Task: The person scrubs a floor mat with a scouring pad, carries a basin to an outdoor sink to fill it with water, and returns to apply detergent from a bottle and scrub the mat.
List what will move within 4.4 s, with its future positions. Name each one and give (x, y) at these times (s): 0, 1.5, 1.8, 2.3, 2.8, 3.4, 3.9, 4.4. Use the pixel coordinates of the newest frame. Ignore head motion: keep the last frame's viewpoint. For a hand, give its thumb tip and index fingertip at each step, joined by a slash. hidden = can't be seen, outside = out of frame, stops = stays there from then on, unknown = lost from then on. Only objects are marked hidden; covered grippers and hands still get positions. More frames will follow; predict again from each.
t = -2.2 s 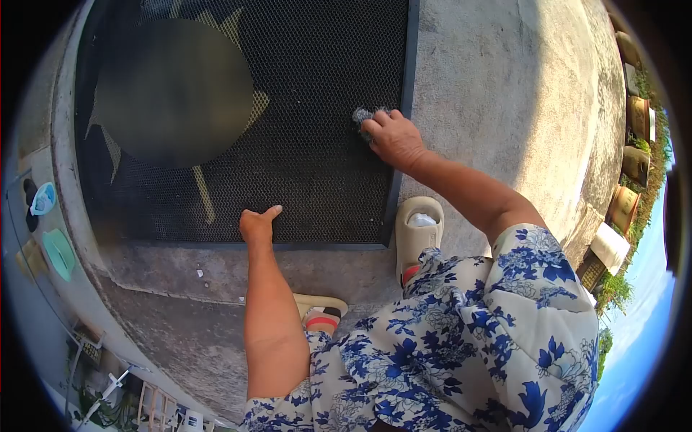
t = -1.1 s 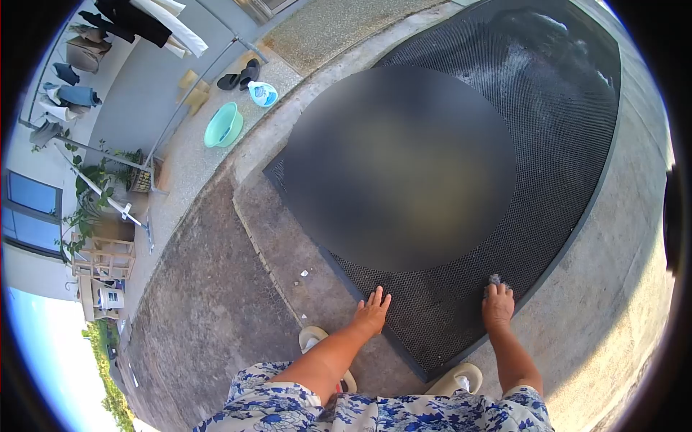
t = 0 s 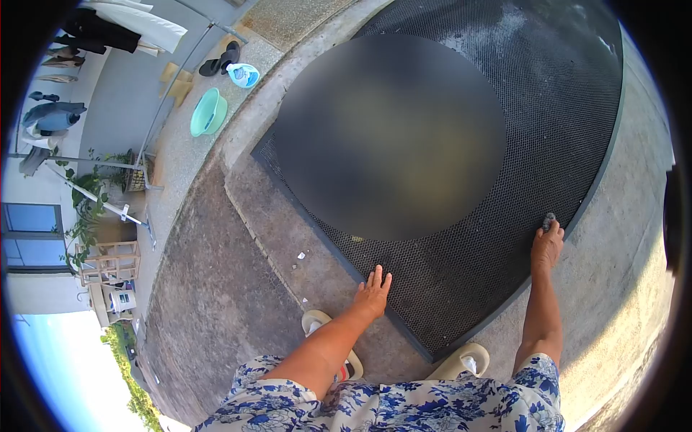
gray scouring pad: (549, 222) (481, 239) (528, 214) (511, 230) (416, 299) (387, 287) (399, 280) (433, 235)
left hand: (378, 307)/(389, 274) (377, 313)/(387, 273) (378, 312)/(388, 274) (380, 312)/(388, 273) (385, 310)/(388, 275) (368, 291)/(343, 260) stops
right hand: (537, 230)/(545, 221) (487, 251)/(486, 241) (541, 203)/(531, 197) (522, 223)/(514, 213) (422, 315)/(413, 311) (393, 290)/(385, 285) (404, 293)/(395, 290) (423, 251)/(423, 236)

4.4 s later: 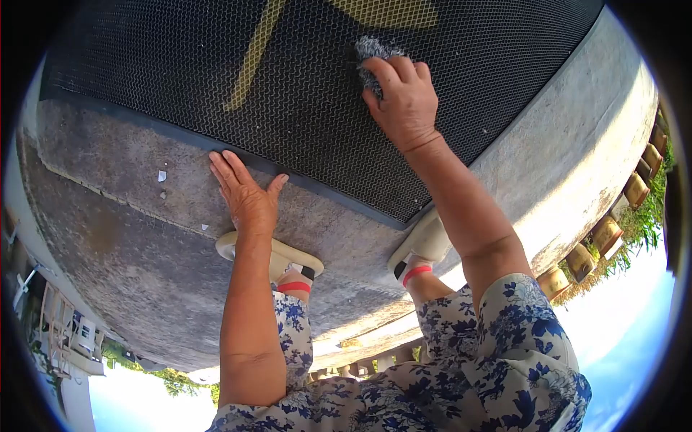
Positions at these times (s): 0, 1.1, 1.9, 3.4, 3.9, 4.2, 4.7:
gray scouring pad: (378, 60) (413, 120) stops
left hand: (283, 175)/(223, 151) (254, 389)/(235, 384) (136, 424)/(117, 395) unknown
right hand: (367, 90)/(366, 66) (467, 281)/(482, 246) outside outside outside (421, 416)/(425, 402) outside

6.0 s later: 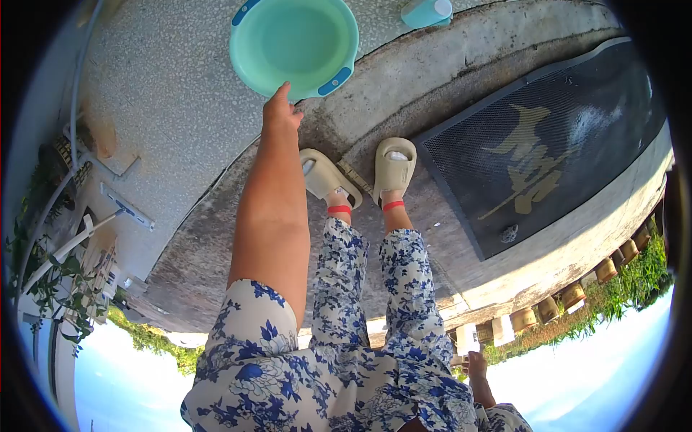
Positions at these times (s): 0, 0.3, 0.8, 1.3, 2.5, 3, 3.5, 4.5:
mint green plastic basin: (294, 43) (288, 64) (219, 366) (333, 409) (248, 400) (226, 374) (186, 367) (148, 355)
left hand: (287, 83)/(278, 97) (286, 105)/(282, 103) (253, 360)/(253, 350) (360, 394)/(357, 391) (260, 393)/(263, 394) (234, 370)/(237, 370) (196, 365)/(198, 361) (157, 351)/(158, 349)
right hand: (469, 352)/(468, 352) (467, 351)/(466, 349) (521, 307)/(519, 303) (529, 258)/(529, 241) (104, 302)/(105, 298) (133, 301)/(132, 298) (126, 304)/(127, 302) (122, 307)/(123, 305)

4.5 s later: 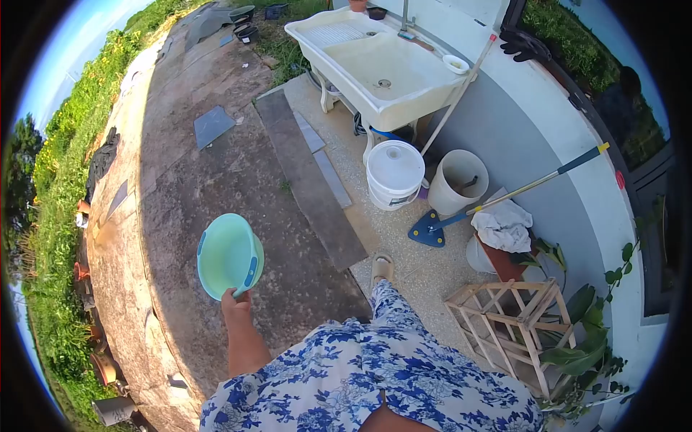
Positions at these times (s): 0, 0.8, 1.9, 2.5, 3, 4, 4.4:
mint green plastic basin: (230, 257) (226, 157) (359, 36) (378, 37) (381, 43) stops
left hand: (234, 291)/(234, 288) (220, 172)/(220, 178) (339, 36)/(342, 41) (359, 38)/(362, 43) (365, 44)/(367, 49) stops
right hand: (442, 355)/(442, 354) (440, 148)/(440, 152) (416, 27)/(418, 22) (416, 31)/(418, 31) (403, 26)/(402, 27) (385, 27)/(381, 27) (396, 33)/(397, 37)

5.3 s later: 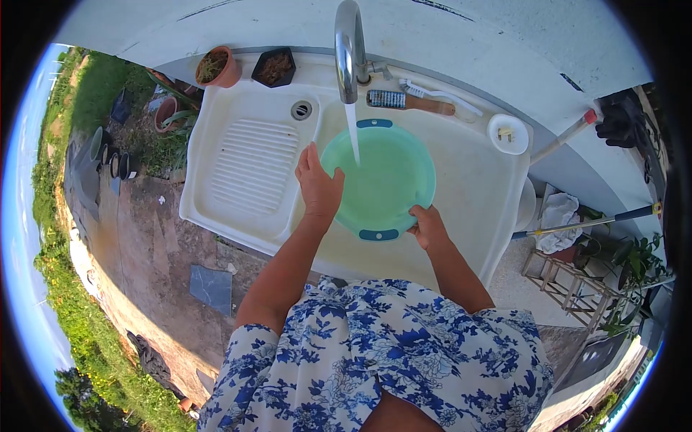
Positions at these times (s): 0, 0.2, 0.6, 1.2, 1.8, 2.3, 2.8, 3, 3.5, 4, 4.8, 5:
mint green plastic basin: (378, 179) (385, 182) (387, 177) (371, 178) (358, 176) (355, 180) (357, 186) (357, 185) (359, 185) (360, 185) (353, 182) (339, 184)
left hand: (348, 170)/(333, 154) (362, 122)/(360, 122) (362, 106)/(365, 116) (335, 194)/(323, 187) (334, 210)/(338, 194) (330, 215)/(334, 200) (332, 220)/(337, 206) unknown
right hand: (411, 209)/(408, 198) (414, 214)/(411, 203) (414, 211)/(412, 199) (405, 208)/(403, 195) (417, 175)/(413, 172) (427, 97)/(416, 100) (410, 70)/(402, 81) (410, 67)/(401, 79) (412, 62)/(400, 75) (415, 59)/(402, 72) (467, 103)/(447, 98) (526, 236)/(514, 228)

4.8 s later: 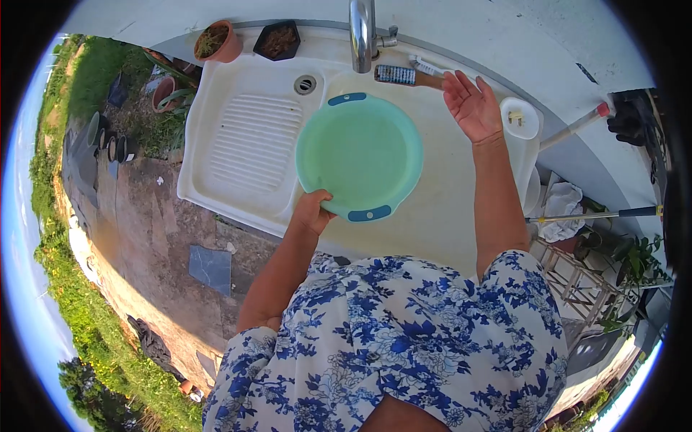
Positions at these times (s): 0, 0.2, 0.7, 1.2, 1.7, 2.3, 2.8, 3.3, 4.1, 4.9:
mint green plastic basin: (359, 158) (344, 160) (317, 182) (376, 256) (462, 356) (539, 364) (574, 366) (600, 361) (601, 371) (590, 387)
left hand: (330, 195)/(335, 178) (311, 197)/(317, 181) (286, 206)/(288, 188) (329, 285)/(333, 261) (406, 389)/(418, 356) (522, 375)/(529, 359) (568, 371)/(571, 360) (599, 363)/(601, 353) (601, 372)/(602, 365) (590, 388)/(591, 383)
right hand: (480, 82)/(459, 76) (533, 222)/(522, 214) (411, 403)/(408, 401) (390, 405)/(392, 402) outside outside outside outside (504, 419)/(502, 417) (527, 418)/(525, 417)

